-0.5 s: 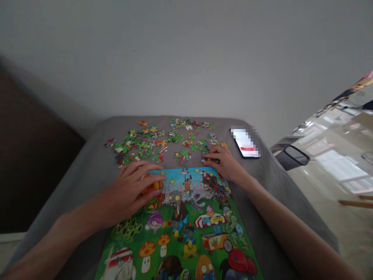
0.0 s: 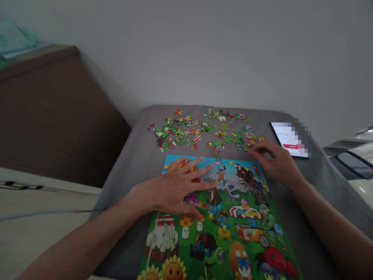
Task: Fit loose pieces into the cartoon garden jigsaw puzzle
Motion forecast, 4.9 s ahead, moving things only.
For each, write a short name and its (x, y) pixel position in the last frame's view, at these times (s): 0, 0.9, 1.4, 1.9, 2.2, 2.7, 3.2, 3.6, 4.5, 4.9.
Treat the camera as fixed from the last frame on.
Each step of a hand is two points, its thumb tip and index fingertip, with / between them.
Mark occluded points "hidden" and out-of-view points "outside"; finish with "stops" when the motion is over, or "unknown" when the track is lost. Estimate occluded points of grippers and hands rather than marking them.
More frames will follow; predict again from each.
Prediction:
white and brown jigsaw piece: (249, 150) (171, 251) (155, 250) (153, 249) (150, 249) (157, 251) hidden hidden hidden hidden
left hand: (202, 221)/(218, 185) (198, 211)/(217, 180) (199, 192)/(213, 172) (199, 190)/(212, 172) (199, 189)/(212, 171) (199, 188)/(212, 172) (187, 160)/(196, 150) (180, 149)/(184, 142) (168, 137)/(171, 134) (165, 143)/(167, 137)
right hand: (248, 152)/(250, 153) (176, 261)/(173, 252) outside/(153, 255) (165, 279)/(149, 259) (163, 277)/(147, 257) (182, 265)/(155, 255) (205, 207)/(190, 195) (241, 150)/(238, 148) (217, 187)/(207, 171) (226, 178)/(216, 171)

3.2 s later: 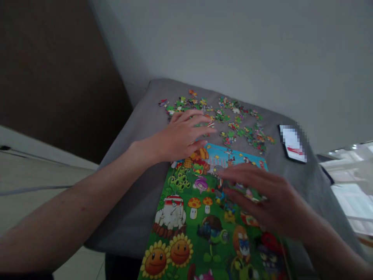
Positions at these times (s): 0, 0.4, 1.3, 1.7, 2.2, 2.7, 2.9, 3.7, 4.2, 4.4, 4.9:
white and brown jigsaw piece: hidden hidden hidden hidden (185, 125) (170, 133) (169, 133) (177, 134) (172, 231) (172, 229) (169, 225)
left hand: (204, 143)/(215, 135) (196, 132)/(198, 125) (185, 115)/(186, 114) (177, 123)/(179, 116) (189, 127)/(181, 117) (171, 139)/(167, 133) (172, 140)/(168, 133) (181, 142)/(176, 139) (170, 232)/(164, 239) (170, 228)/(165, 233) (168, 225)/(156, 230)
right hand: (230, 190)/(216, 177) (253, 144)/(248, 142) (229, 175)/(220, 159) (237, 167)/(226, 160) (249, 157)/(238, 153) (247, 158)/(237, 157) (247, 158)/(237, 158) stops

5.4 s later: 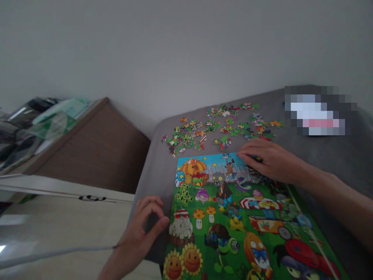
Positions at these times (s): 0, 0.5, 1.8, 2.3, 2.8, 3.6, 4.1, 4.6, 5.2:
red and white striped jigsaw piece: (203, 140) (203, 140) (203, 140) (203, 140) (200, 142) (181, 210) stops
left hand: (166, 212)/(162, 219) (178, 140)/(179, 140) (178, 146)/(179, 148) (192, 139)/(192, 140) (196, 144)/(195, 145) (180, 208)/(182, 211) (177, 202)/(177, 201) (183, 204)/(170, 203) (171, 140)/(173, 138)

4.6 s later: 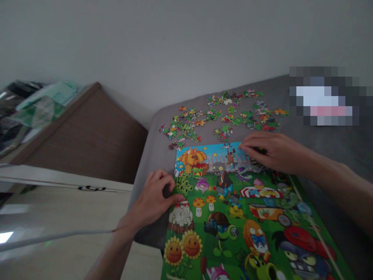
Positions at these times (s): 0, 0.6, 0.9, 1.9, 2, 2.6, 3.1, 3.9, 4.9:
orange and yellow jigsaw piece: (200, 123) (200, 123) (200, 123) (200, 123) (200, 123) (200, 123) (200, 123) (198, 122) (178, 247)
left hand: (182, 195)/(169, 194) (169, 131)/(171, 128) (169, 133)/(168, 128) (162, 132)/(163, 128) (163, 132)/(163, 128) (167, 127)/(168, 124) (186, 104)/(188, 101) (200, 123)/(200, 118) (176, 249)/(185, 246)
right hand: (243, 149)/(241, 155) (245, 148)/(242, 153) (245, 148)/(242, 152) (245, 148)/(242, 152) (245, 148)/(242, 152) (244, 146)/(242, 152) (247, 141)/(244, 147) (248, 140)/(245, 145) (250, 144)/(248, 149)

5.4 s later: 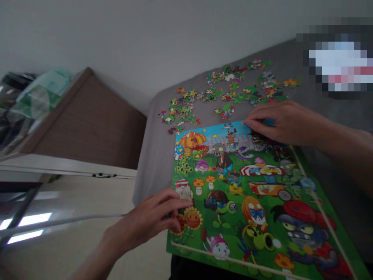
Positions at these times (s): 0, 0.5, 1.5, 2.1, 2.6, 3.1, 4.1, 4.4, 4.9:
left hand: (179, 225)/(193, 206) (187, 230)/(199, 215) (194, 225)/(204, 181) (180, 133)/(183, 113) (215, 116)/(217, 109) (199, 110)/(215, 106) (207, 101)/(206, 103) (207, 116)/(205, 112) (193, 115)/(196, 113)
right hand: (248, 123)/(247, 129) (248, 125)/(246, 130) (247, 125)/(245, 132) (261, 103)/(253, 108) (262, 103)/(253, 104) (258, 106)/(250, 108) (262, 104)/(251, 107) (259, 106)/(250, 106) (256, 105)/(247, 104)

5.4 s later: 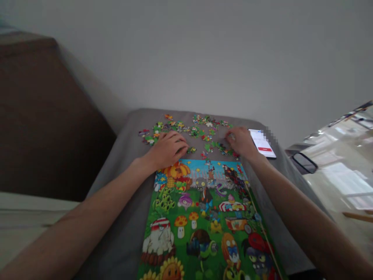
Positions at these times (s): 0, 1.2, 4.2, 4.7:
green and brown jigsaw piece: (228, 138) (180, 254) (175, 256) hidden
right hand: (223, 137)/(222, 138) (182, 252)/(186, 257) outside/(169, 265) unknown

